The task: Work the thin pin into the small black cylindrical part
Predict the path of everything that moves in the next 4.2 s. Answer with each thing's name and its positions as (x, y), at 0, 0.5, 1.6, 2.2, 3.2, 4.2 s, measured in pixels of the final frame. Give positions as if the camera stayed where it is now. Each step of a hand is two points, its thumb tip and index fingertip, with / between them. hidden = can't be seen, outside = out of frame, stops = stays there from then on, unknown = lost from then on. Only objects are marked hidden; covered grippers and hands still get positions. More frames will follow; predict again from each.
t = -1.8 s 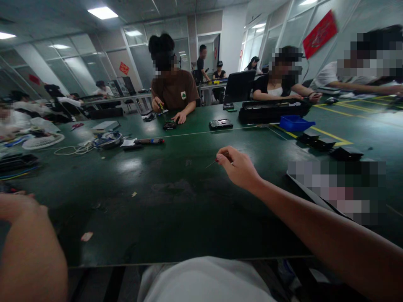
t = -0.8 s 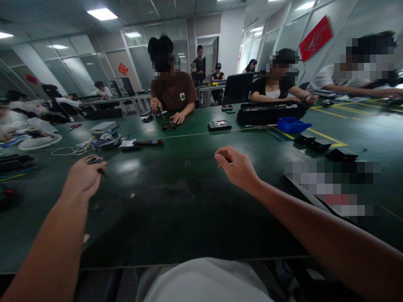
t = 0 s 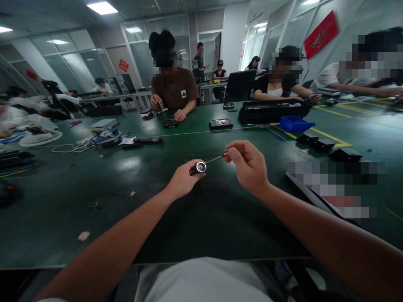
thin metal pin tool with red handle: (219, 157) (216, 159) (213, 159) (209, 160) (212, 163) (217, 158)
left hand: (205, 175)/(206, 164) (205, 174)/(206, 162) (201, 171)/(201, 161) (198, 169)/(198, 159) (199, 172)/(200, 161) (197, 172)/(199, 162)
right hand: (229, 149)/(226, 148) (223, 154)/(220, 154) (213, 157)/(219, 161) (215, 160)/(211, 160) (216, 157)/(213, 159) (224, 148)/(222, 153)

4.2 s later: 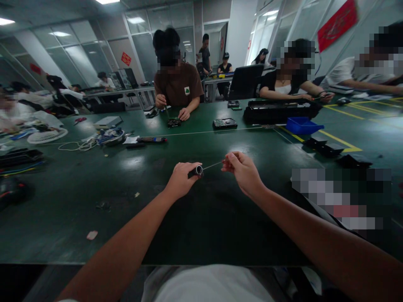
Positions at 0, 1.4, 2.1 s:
small black cylindrical part with silver rim: (196, 171) (194, 193) (179, 169)
left hand: (200, 175)/(201, 165) (197, 203)/(203, 197) (188, 170)/(188, 170)

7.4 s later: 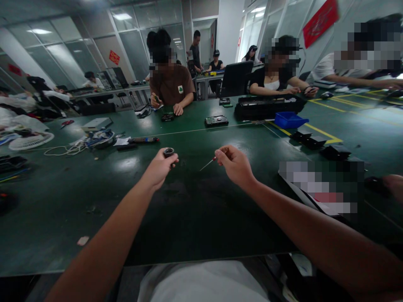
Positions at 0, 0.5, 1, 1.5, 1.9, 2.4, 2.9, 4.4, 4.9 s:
thin metal pin tool with red handle: (212, 160) (211, 161) (207, 164) (204, 170) (204, 171) (204, 171) (204, 171) (209, 164) (207, 169)
small black cylindrical part with silver rim: (169, 154) (194, 171) stops
left hand: (176, 155)/(173, 151) (201, 177)/(201, 168) (199, 177)/(200, 167) stops
right hand: (216, 151)/(216, 156) (216, 152)/(214, 153) (211, 160)/(210, 160) (209, 173)/(203, 170) (210, 171)/(204, 172) (208, 170)/(202, 163) (208, 169)/(203, 166) (215, 156)/(214, 158) (208, 168)/(217, 173)

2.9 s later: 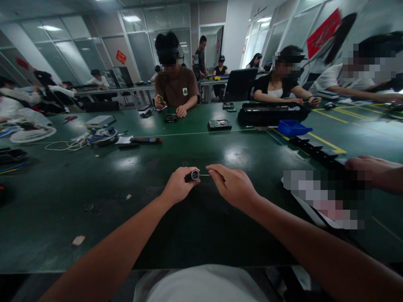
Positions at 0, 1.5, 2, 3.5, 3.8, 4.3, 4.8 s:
thin metal pin tool with red handle: (207, 174) (213, 167) (210, 173) (210, 171) (211, 170) stops
right hand: (212, 172)/(206, 170) (219, 160)/(218, 162) (211, 172)/(220, 177) (214, 171)/(210, 167) (217, 167)/(214, 163) (222, 157)/(220, 161) (219, 160)/(217, 162)

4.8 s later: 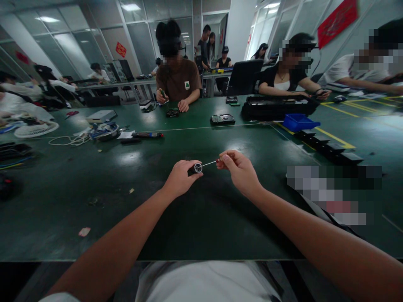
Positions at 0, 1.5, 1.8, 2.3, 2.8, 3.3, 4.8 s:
right hand: (222, 155)/(220, 156) (217, 163)/(214, 164) (216, 166)/(211, 165) (216, 164)/(210, 164) (217, 164)/(211, 159) (218, 165)/(213, 158) (217, 160)/(217, 162)

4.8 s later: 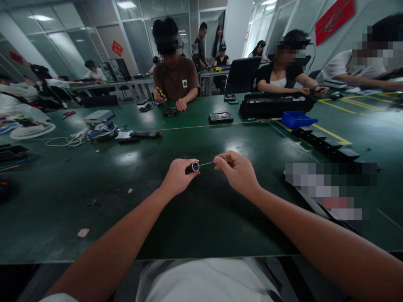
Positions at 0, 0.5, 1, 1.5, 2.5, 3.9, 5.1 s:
thin metal pin tool with red handle: (211, 163) (211, 165) (212, 166) (218, 160) (217, 157) (215, 160) (218, 156)
small black cylindrical part with silver rim: (193, 168) (193, 168) (194, 168) (194, 166) (203, 181) (202, 179) hidden
left hand: (198, 172)/(199, 162) (198, 173)/(199, 163) (199, 174)/(200, 163) (197, 171)/(199, 162) (206, 183)/(209, 179) (206, 181)/(209, 179) unknown
right hand: (215, 158)/(215, 161) (217, 160)/(212, 164) (216, 162)/(212, 156) (225, 149)/(224, 154) (225, 150)/(223, 154) (222, 152)/(220, 156) (225, 149)/(223, 153)

